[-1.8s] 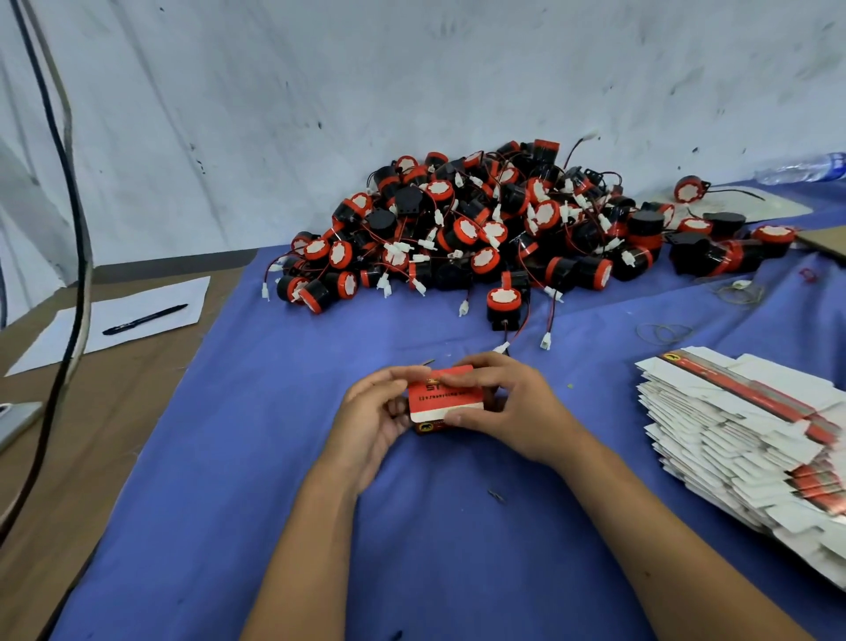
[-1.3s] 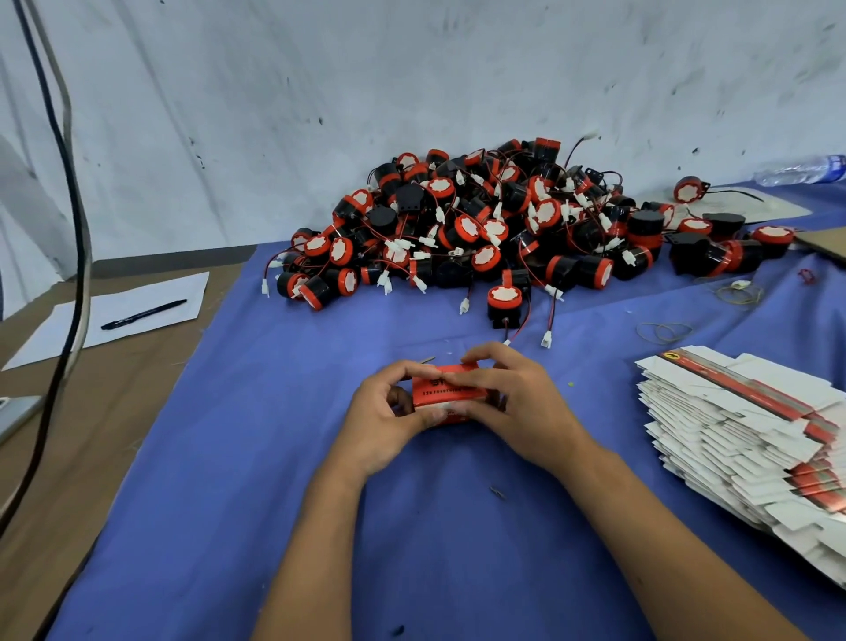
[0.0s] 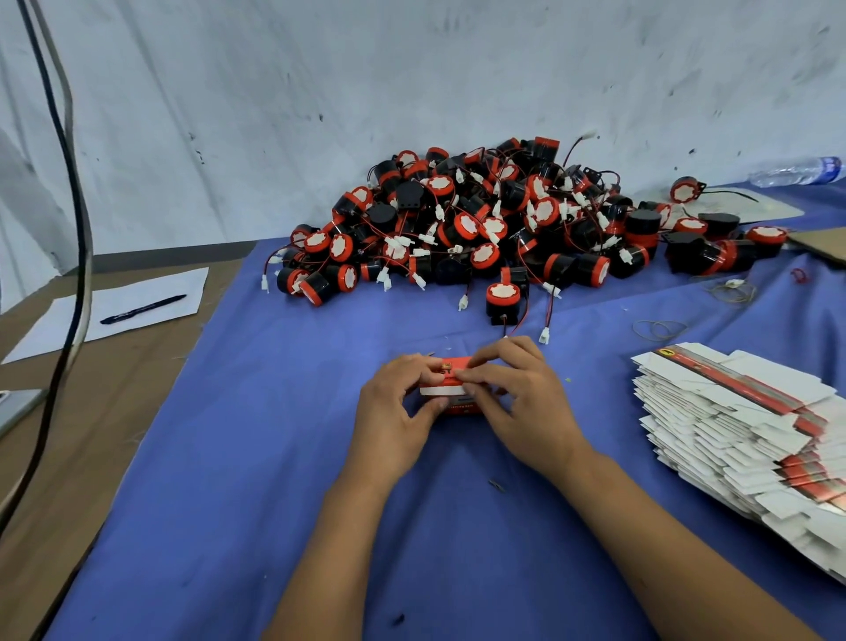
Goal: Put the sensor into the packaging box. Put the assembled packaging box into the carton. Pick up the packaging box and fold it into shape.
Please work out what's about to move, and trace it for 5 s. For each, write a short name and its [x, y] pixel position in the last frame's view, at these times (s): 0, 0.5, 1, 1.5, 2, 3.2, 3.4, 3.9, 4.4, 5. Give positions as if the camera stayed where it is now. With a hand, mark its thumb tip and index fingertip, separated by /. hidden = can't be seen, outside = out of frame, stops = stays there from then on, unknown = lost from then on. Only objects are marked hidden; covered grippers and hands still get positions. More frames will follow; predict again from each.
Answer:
red and white packaging box: [451, 385] [454, 382] [570, 346] hidden hidden hidden hidden hidden hidden hidden
red and white packaging box: [731, 381] [731, 381] [731, 381] [731, 381] [764, 380] [414, 362] [426, 354] [407, 387] [434, 359] [426, 363]
left hand: [443, 400]/[443, 381] [444, 398]/[443, 388] [568, 324]/[578, 321] unknown
right hand: [471, 379]/[462, 370] [485, 396]/[462, 377] [577, 367]/[579, 320] unknown

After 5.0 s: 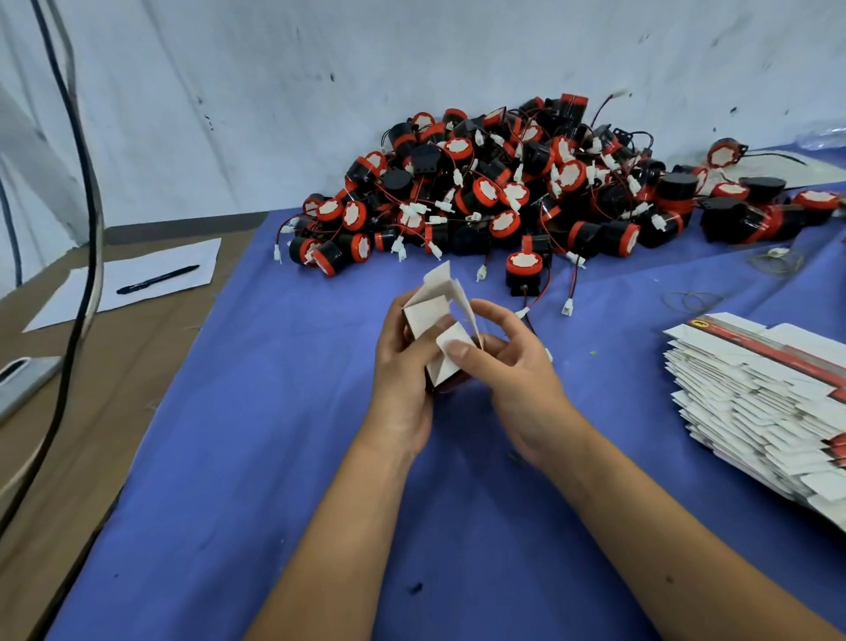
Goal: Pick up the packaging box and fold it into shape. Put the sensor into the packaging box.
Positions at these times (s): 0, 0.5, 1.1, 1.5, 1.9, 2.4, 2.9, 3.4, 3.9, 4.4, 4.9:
red and white packaging box: [443, 332] [450, 335] [435, 335] [457, 345] [447, 341] [453, 348] [460, 350] [472, 327] [438, 327] [440, 330] [442, 387]
red and black wired sensor: [524, 272] [524, 272] [524, 272] [524, 272] [524, 272] [524, 272] [524, 272] [524, 272] [518, 267] [502, 293] [398, 307]
left hand: [449, 327]/[446, 300] [420, 297]/[443, 299] [411, 297]/[430, 303] [416, 300]/[452, 285] [418, 304]/[438, 299] [397, 294]/[426, 280] [432, 302]/[447, 288] [420, 306]/[435, 295] [403, 305]/[410, 299] [414, 333]/[409, 307] [424, 333]/[430, 324]
right hand: [446, 347]/[463, 301] [434, 359]/[452, 315] [432, 348]/[438, 314] [448, 354]/[441, 327] [440, 339]/[430, 323] [446, 339]/[445, 320] [461, 346]/[444, 311] [474, 368]/[465, 352] [498, 266]/[506, 254] [489, 300]/[498, 267] [375, 325]/[382, 281]

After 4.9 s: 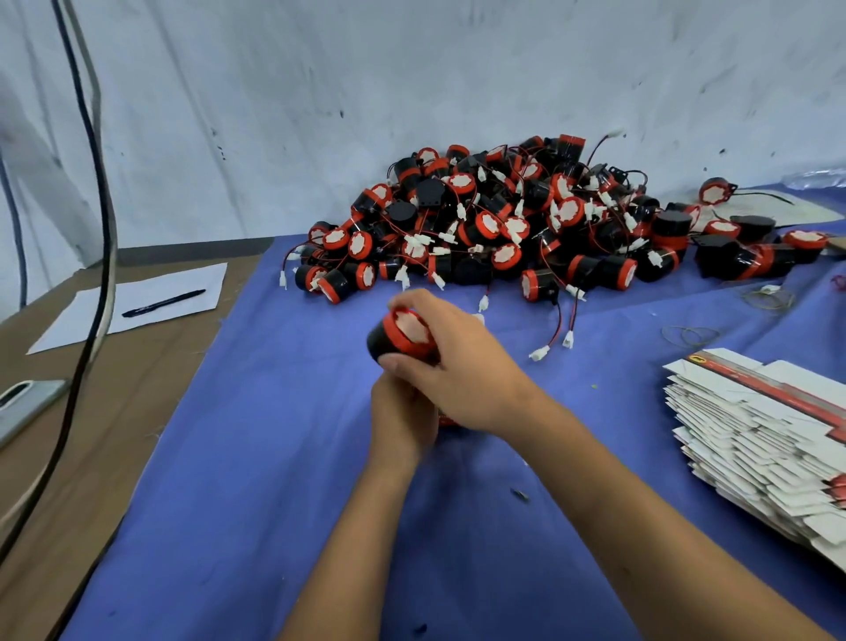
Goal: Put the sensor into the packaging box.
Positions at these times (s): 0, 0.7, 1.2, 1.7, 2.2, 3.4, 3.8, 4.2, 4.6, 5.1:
red and white packaging box: [446, 418] [451, 363] [473, 378] [471, 374] [453, 356] [457, 361] [457, 365] [461, 360] [464, 361] [481, 381]
red and black wired sensor: [403, 338] [446, 366] [470, 382] [475, 380] hidden hidden hidden hidden hidden [476, 388]
left hand: [429, 364]/[434, 356] [436, 363]/[444, 374] [464, 374]/[454, 360] [479, 375]/[457, 364] [468, 382]/[457, 365] [474, 404]/[462, 378] [482, 408]/[466, 371] [479, 414]/[461, 370] [475, 415]/[462, 371] [453, 369]/[463, 355]
right hand: [384, 359]/[391, 316] [466, 392]/[452, 382] [526, 350]/[523, 348] [498, 349]/[489, 345] [480, 350]/[469, 348] [467, 367]/[459, 371] [465, 364]/[457, 367] [461, 381]/[441, 372] [459, 377]/[426, 363] [506, 361]/[500, 345]

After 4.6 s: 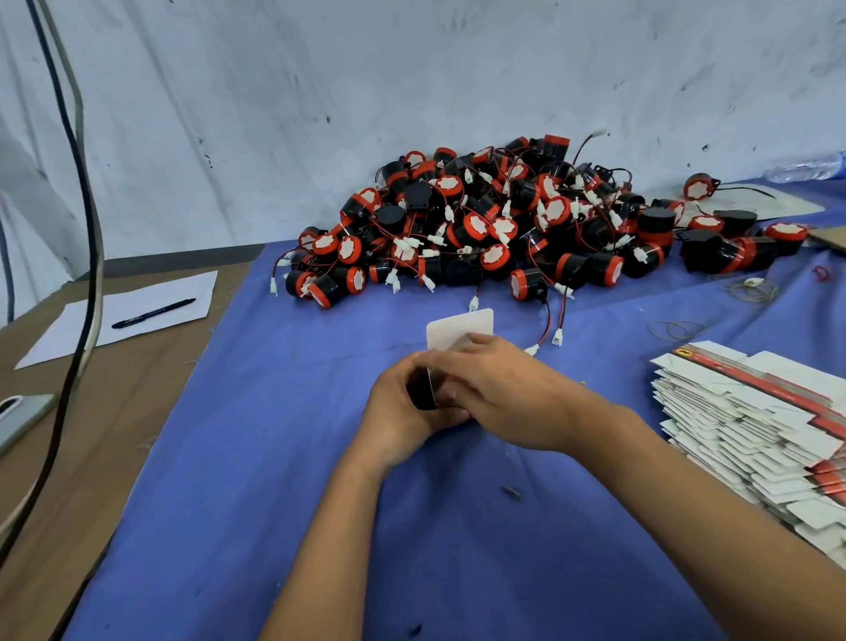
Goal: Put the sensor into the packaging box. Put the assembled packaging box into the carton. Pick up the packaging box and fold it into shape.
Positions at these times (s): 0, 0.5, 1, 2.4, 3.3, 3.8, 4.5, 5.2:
red and white packaging box: [453, 362] [471, 382] [460, 397] [459, 396] [456, 391] hidden hidden hidden
red and white packaging box: [753, 385] [753, 385] [753, 385] [753, 385] [753, 385] [753, 385] [778, 376] [622, 316]
left hand: [466, 415]/[452, 372] [443, 370]/[453, 356] [432, 398]/[447, 373] [473, 420]/[446, 352] [455, 407]/[459, 384] unknown
right hand: [449, 379]/[415, 365] [496, 361]/[490, 346] [469, 395]/[467, 387] [466, 393]/[454, 368] [481, 424]/[468, 388] unknown

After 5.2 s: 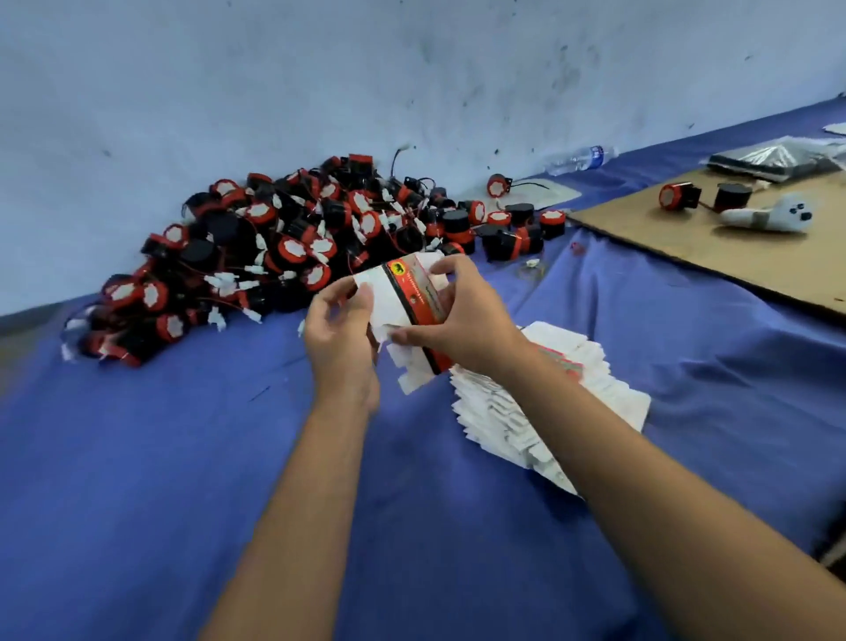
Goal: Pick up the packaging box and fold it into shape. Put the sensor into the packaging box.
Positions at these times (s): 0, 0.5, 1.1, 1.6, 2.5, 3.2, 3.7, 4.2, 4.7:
red and white packaging box: [411, 317] [266, 408] [232, 434] [235, 393] [234, 403] [274, 410] [291, 378] [277, 403] [271, 407]
red and black wired sensor: [352, 298] [352, 298] [352, 298] [352, 298] [352, 298] [352, 298] [352, 298] [349, 301] [336, 326]
left hand: [367, 291]/[362, 286] [227, 421]/[261, 395] [210, 410]/[222, 394] [216, 387]/[247, 370] [202, 385]/[207, 379] [210, 378]/[238, 359] [193, 386]/[230, 369] [217, 407]/[227, 401] [216, 420]/[232, 389]
right hand: [386, 336]/[433, 278] [260, 381]/[258, 395] [197, 516]/[206, 420] [212, 418]/[240, 365] [222, 421]/[218, 398] [242, 409]/[241, 390] [262, 430]/[277, 411] [327, 323]/[321, 302] [298, 349]/[321, 310]

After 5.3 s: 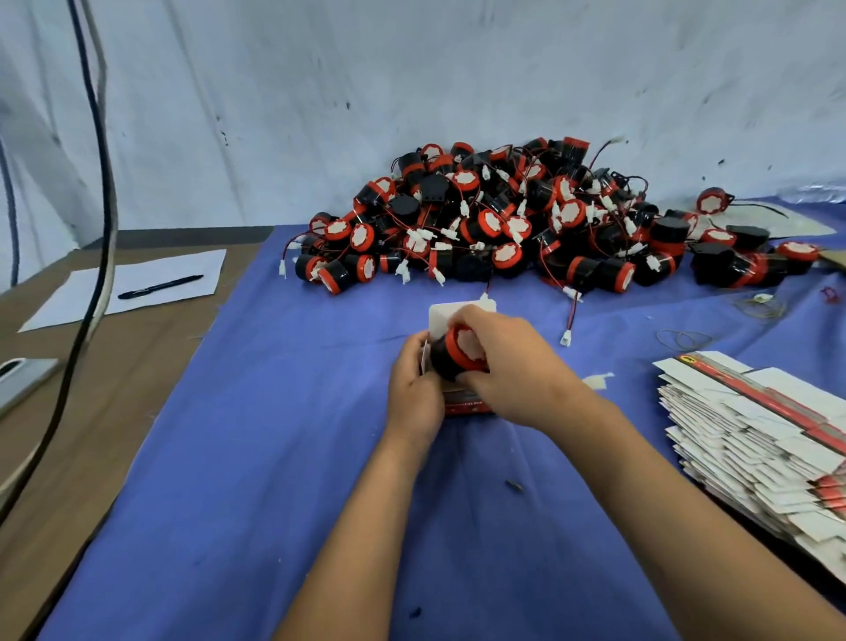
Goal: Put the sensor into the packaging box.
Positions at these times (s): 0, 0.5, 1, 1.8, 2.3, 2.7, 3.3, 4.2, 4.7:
red and white packaging box: [456, 377] [465, 366] [468, 368] [478, 361] [481, 358] [487, 372] [469, 388] stops
red and black wired sensor: [459, 352] [467, 375] [469, 369] hidden hidden [487, 380] hidden hidden hidden
left hand: [434, 378]/[453, 345] [447, 372]/[452, 347] [482, 364]/[466, 355] [472, 383]/[467, 377] [489, 409]/[475, 371] [475, 406]/[467, 365] [457, 381]/[463, 358] [460, 410]/[463, 361] [465, 414]/[459, 352]
right hand: [466, 375]/[453, 336] [499, 373]/[492, 355] [493, 345]/[474, 349] [457, 360]/[456, 385] [472, 373]/[469, 391] [542, 316]/[535, 319] [483, 390]/[470, 359] [476, 393]/[469, 362] [476, 379]/[464, 352]

